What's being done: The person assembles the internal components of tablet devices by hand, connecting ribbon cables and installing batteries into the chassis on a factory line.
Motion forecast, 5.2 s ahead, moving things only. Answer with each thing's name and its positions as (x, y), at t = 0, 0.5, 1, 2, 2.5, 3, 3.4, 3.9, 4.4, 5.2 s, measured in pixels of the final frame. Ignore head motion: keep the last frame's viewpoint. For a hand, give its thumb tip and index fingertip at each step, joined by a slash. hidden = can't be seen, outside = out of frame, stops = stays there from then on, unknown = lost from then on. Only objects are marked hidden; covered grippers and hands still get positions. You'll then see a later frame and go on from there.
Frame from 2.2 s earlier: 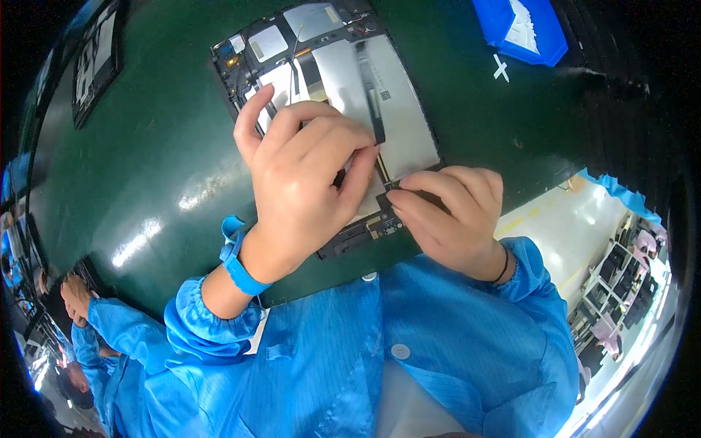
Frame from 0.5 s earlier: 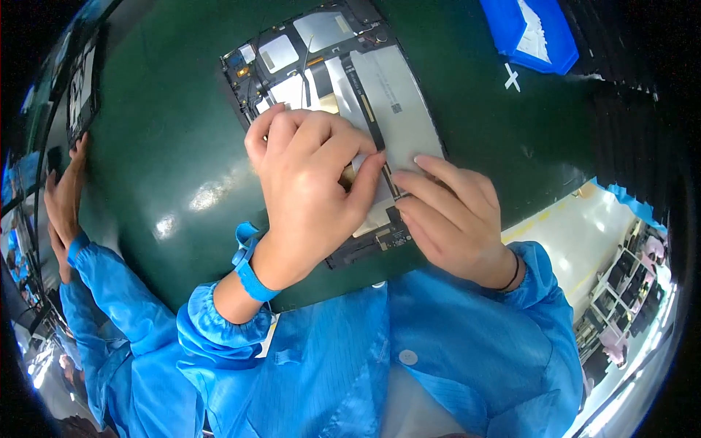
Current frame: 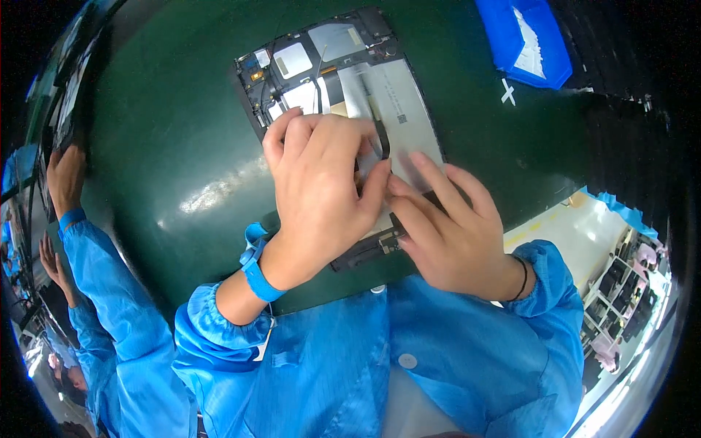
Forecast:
open tablet chassis: (345, 137) (354, 136) (362, 123) (133, 27) stops
open tablet chassis: hidden hidden outside outside outside outside (412, 60) (420, 99) stops
left hand: (377, 164)/(372, 136) (394, 188)/(389, 101) (356, 174)/(261, 119) (308, 93)/(315, 72) (297, 80)/(306, 67) (299, 64)/(299, 50) (394, 124)/(340, 92) (437, 138)/(427, 113) (449, 183)/(454, 195) (425, 112)/(426, 104)
right hand: (405, 235)/(411, 199) (419, 146)/(416, 88) (433, 135)/(448, 80) outside outside unknown

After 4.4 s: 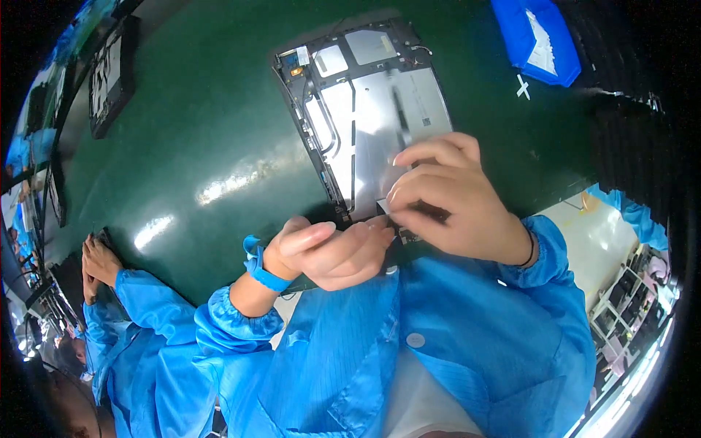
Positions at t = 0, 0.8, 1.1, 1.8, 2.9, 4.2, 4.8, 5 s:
left hand: (374, 227)/(377, 241) (352, 148)/(350, 140) (354, 148)/(350, 136) (350, 159)/(311, 112) (392, 253)/(410, 257) (388, 160)/(371, 152) stops
right hand: (403, 215)/(406, 208) (431, 188)/(415, 171) (404, 227)/(373, 202) (410, 194)/(409, 171) (485, 100)/(490, 100) (417, 220)/(416, 208) stops

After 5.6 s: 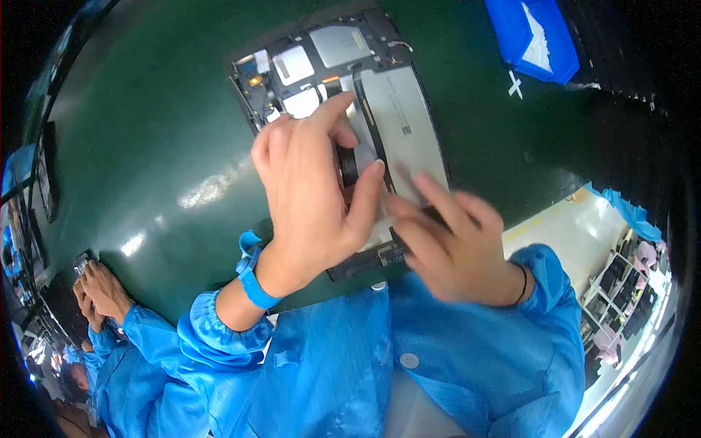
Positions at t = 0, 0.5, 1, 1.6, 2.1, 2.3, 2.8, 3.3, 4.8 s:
open tablet chassis: (345, 140) (336, 129) (105, 41) (67, 79) stops
open tablet chassis: hidden outside outside outside outside outside (390, 105) stops
left hand: (369, 171)/(358, 104) (294, 201)/(248, 141) (269, 111)/(232, 71) (290, 87)/(286, 58) (306, 62)/(306, 41) (288, 92)/(244, 59) (368, 223)/(366, 183) (416, 264)/(439, 254) (404, 227)/(427, 221)
right hand: (407, 235)/(408, 208) (425, 144)/(426, 85) (138, 9)/outside outside unknown

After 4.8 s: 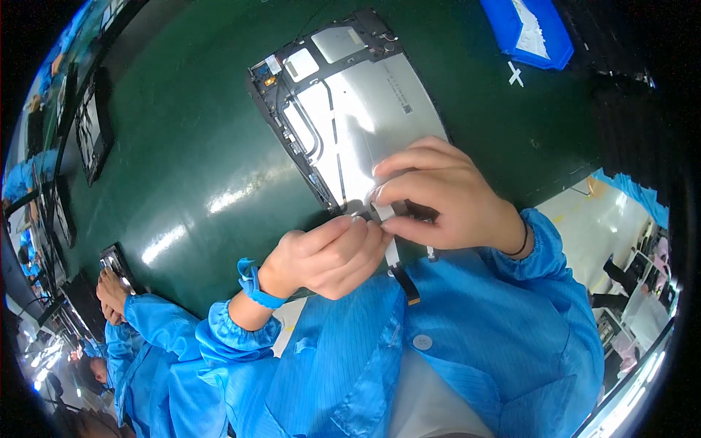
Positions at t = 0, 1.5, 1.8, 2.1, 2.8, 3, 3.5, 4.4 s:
left hand: (364, 237)/(385, 231) (379, 134)/(362, 105) (350, 121)/(335, 84) (396, 222)/(419, 224) (418, 226)/(442, 224) (422, 215)/(428, 214) (428, 212)/(439, 208) (418, 137)/(413, 129)
right hand: (397, 214)/(386, 194) (433, 218)/(406, 168) (440, 183)/(407, 170) (435, 214)/(430, 204) (448, 192)/(440, 180) (454, 206)/(449, 193) (569, 55)/(571, 55) (449, 192)/(446, 179)

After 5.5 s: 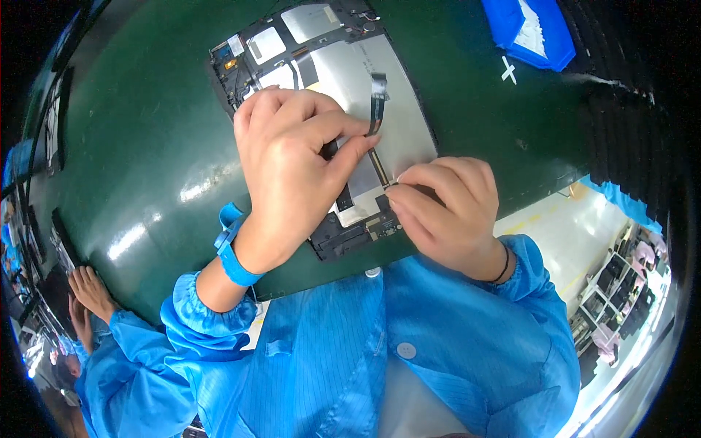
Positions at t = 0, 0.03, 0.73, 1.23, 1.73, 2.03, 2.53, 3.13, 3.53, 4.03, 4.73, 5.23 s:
open tablet chassis: (326, 123) (326, 123) (326, 123) (312, 91) outside outside stops
open tablet chassis: hidden hidden hidden hidden hidden hidden outside outside (390, 8) (384, 81) stops
left hand: (361, 138)/(354, 132) (361, 138)/(354, 132) (364, 126)/(310, 45) (247, 174)/(197, 120) (252, 78)/(212, 46) (271, 73)/(249, 33) (291, 63)/(284, 34) (322, 30)/(316, 1) (429, 130)/(325, 44) (415, 126)/(394, 76) (429, 181)/(439, 183) (402, 83)/(396, 74)
right hand: (405, 203)/(400, 193) (405, 204)/(401, 195) (399, 229)/(387, 179) (404, 115)/(400, 46) outside outside outside unknown

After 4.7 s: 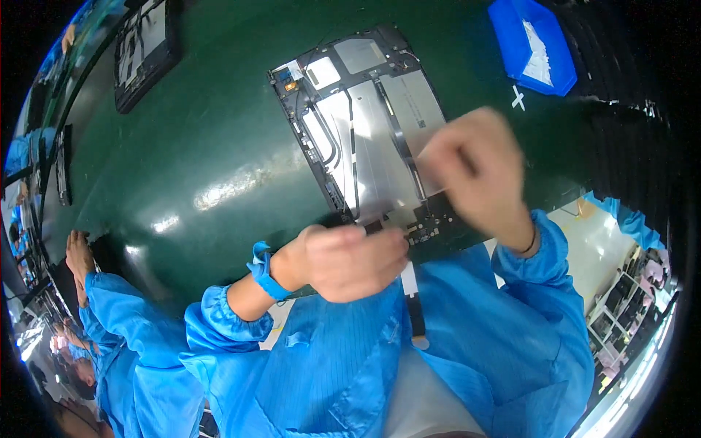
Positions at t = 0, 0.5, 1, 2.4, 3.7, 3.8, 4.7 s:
left hand: (377, 261)/(390, 261) (365, 160)/(357, 153) (355, 153)/(336, 105) (427, 268)/(432, 247) (407, 152)/(394, 150) (407, 153)/(397, 151) (403, 155)/(387, 153)
right hand: (430, 151)/(435, 147) (432, 209)/(421, 185) (410, 216)/(381, 191) (438, 208)/(441, 202) (445, 215)/(444, 203) (441, 219)/(436, 207) (437, 217)/(433, 207)

